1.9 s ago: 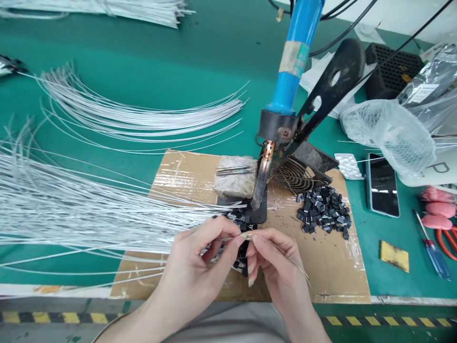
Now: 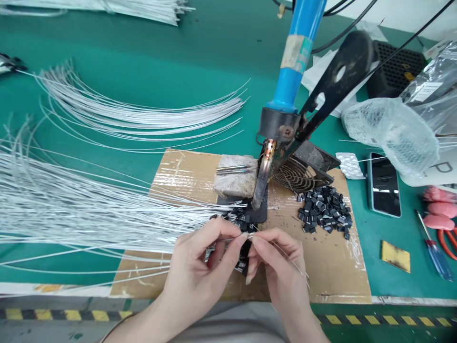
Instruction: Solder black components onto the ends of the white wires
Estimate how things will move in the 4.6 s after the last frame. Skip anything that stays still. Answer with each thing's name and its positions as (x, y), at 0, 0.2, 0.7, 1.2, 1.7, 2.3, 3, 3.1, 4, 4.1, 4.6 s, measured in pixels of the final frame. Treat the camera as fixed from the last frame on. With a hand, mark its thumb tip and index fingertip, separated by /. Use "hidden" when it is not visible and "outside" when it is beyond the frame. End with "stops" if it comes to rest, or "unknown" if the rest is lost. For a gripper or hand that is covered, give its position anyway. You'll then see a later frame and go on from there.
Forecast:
thin silver solder wire: (290, 261) (294, 258) (291, 260) (326, 251) (352, 275) (330, 261) (297, 258) (297, 258) (295, 263) (292, 261) (291, 258)
pair of white wires: (226, 240) (227, 241) (227, 238) (224, 233) (225, 236) (225, 236) (228, 235) (228, 235) (231, 223) (230, 222) (229, 214)
small black component: hidden hidden hidden hidden (317, 233) (289, 234) (252, 236) (252, 236) (254, 223) (253, 221) (252, 212)
left hand: (237, 237)/(240, 250) (238, 237)/(241, 250) (236, 233)/(241, 243) (236, 228)/(240, 232) (237, 231)/(239, 238) (236, 230)/(237, 242) (243, 233)/(245, 244) (242, 233)/(244, 244) (246, 222)/(248, 232) (246, 219)/(248, 230) (244, 209)/(247, 218)
right hand: (255, 238)/(251, 243) (256, 238)/(253, 245) (257, 236)/(252, 238) (303, 233)/(295, 229) (318, 233)/(320, 234) (289, 230)/(291, 232) (257, 232)/(254, 232) (257, 231)/(253, 231) (282, 232)/(277, 243) (278, 232)/(278, 248) (271, 230)/(274, 244)

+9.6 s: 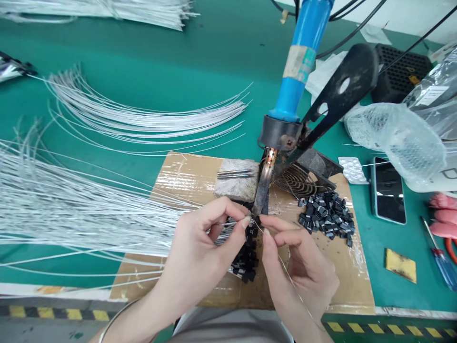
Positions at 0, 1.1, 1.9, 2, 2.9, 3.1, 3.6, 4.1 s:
thin silver solder wire: (288, 273) (287, 273) (287, 276) (287, 276) (380, 274) (376, 268) (375, 270) hidden
pair of white wires: (229, 224) (229, 226) (229, 226) (228, 226) (214, 244) hidden hidden hidden
pair of white wires: (139, 154) (139, 154) (139, 154) (139, 154) (139, 154) (139, 154) (143, 153) (106, 170)
small black component: (252, 222) (252, 223) (253, 223) (252, 223) (241, 243) hidden hidden hidden
left hand: (243, 219)/(246, 230) (244, 220)/(248, 233) (244, 221)/(247, 232) (243, 220)/(247, 232) (225, 239)/(233, 244) (210, 220)/(214, 222) (224, 141)/(220, 134) (185, 146)/(184, 157)
right hand: (265, 236)/(267, 250) (265, 234)/(266, 248) (265, 236)/(265, 247) (265, 236)/(264, 247) (348, 222)/(354, 237) (350, 221)/(356, 234) (348, 222)/(351, 233) unknown

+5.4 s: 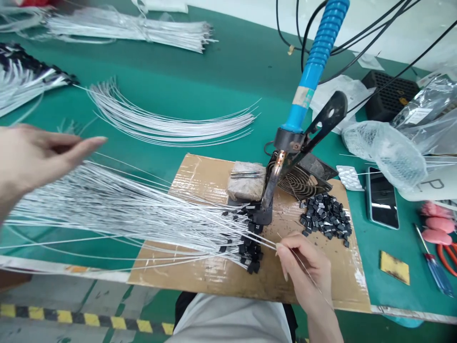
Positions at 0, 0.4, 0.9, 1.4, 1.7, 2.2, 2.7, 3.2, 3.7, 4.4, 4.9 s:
thin silver solder wire: (307, 272) (291, 269) (296, 267) (294, 262) (293, 260) (294, 257) (297, 256) (295, 255) (294, 255) (292, 257) (291, 257)
pair of white wires: (168, 202) (215, 232) (240, 235) (239, 232) (238, 233) (240, 234) (240, 236) (241, 234) stops
right hand: (279, 243)/(279, 261) (262, 244)/(262, 262) (276, 234)/(261, 247) (265, 235)/(257, 235) (263, 237)/(257, 238) (266, 236)/(261, 239) (268, 236)/(262, 242) (268, 234)/(261, 238) (268, 233)/(261, 239) (262, 232)/(257, 233) (261, 234)/(256, 236)

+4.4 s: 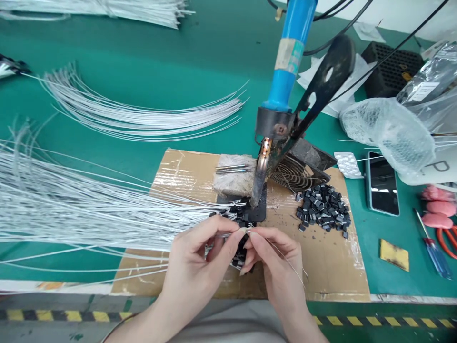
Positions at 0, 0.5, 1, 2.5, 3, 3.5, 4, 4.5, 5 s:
thin silver solder wire: (286, 260) (285, 260) (287, 259) (298, 258) (332, 272) (329, 260) (295, 255) stops
small black component: hidden hidden hidden hidden (303, 227) (292, 229) (251, 234) stops
left hand: (238, 231)/(242, 244) (235, 235)/(240, 247) (237, 235)/(242, 246) (236, 228)/(239, 236) (234, 231)/(238, 236) (234, 227)/(237, 236) (241, 233)/(245, 241) (241, 232)/(246, 240) (242, 228)/(246, 235)
right hand: (252, 234)/(247, 235) (251, 236)/(246, 238) (254, 236)/(250, 241) (273, 233)/(267, 230) (305, 226)/(307, 229) (291, 225)/(293, 226) (254, 227)/(253, 229) stops

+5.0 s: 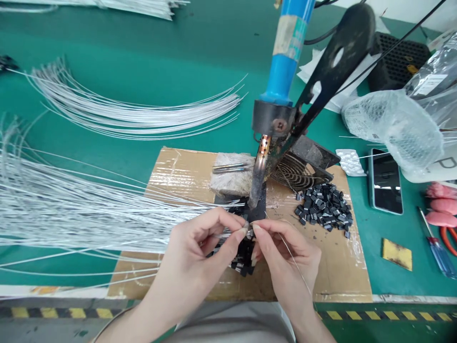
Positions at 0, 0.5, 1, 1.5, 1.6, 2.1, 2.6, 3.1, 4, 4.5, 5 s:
thin silver solder wire: (293, 257) (294, 255) (294, 254) (300, 271) (295, 270) (288, 259) (287, 259) (287, 258) (285, 259) stops
pair of white wires: (225, 235) (225, 235) (225, 235) (226, 226) (226, 225) (225, 216) stops
small black component: (250, 232) (250, 232) (251, 232) (251, 223) (251, 222) (249, 213) stops
left hand: (240, 230)/(245, 238) (238, 231)/(242, 241) (239, 229)/(244, 239) (240, 222)/(246, 231) (240, 220)/(246, 229) (241, 211)/(246, 221) (240, 210)/(244, 220) stops
right hand: (254, 227)/(251, 227) (254, 225)/(252, 229) (254, 225)/(254, 227) (282, 230)/(276, 213) (277, 231)/(272, 232) (266, 231)/(269, 244) (268, 228)/(269, 244) (266, 229)/(268, 243) stops

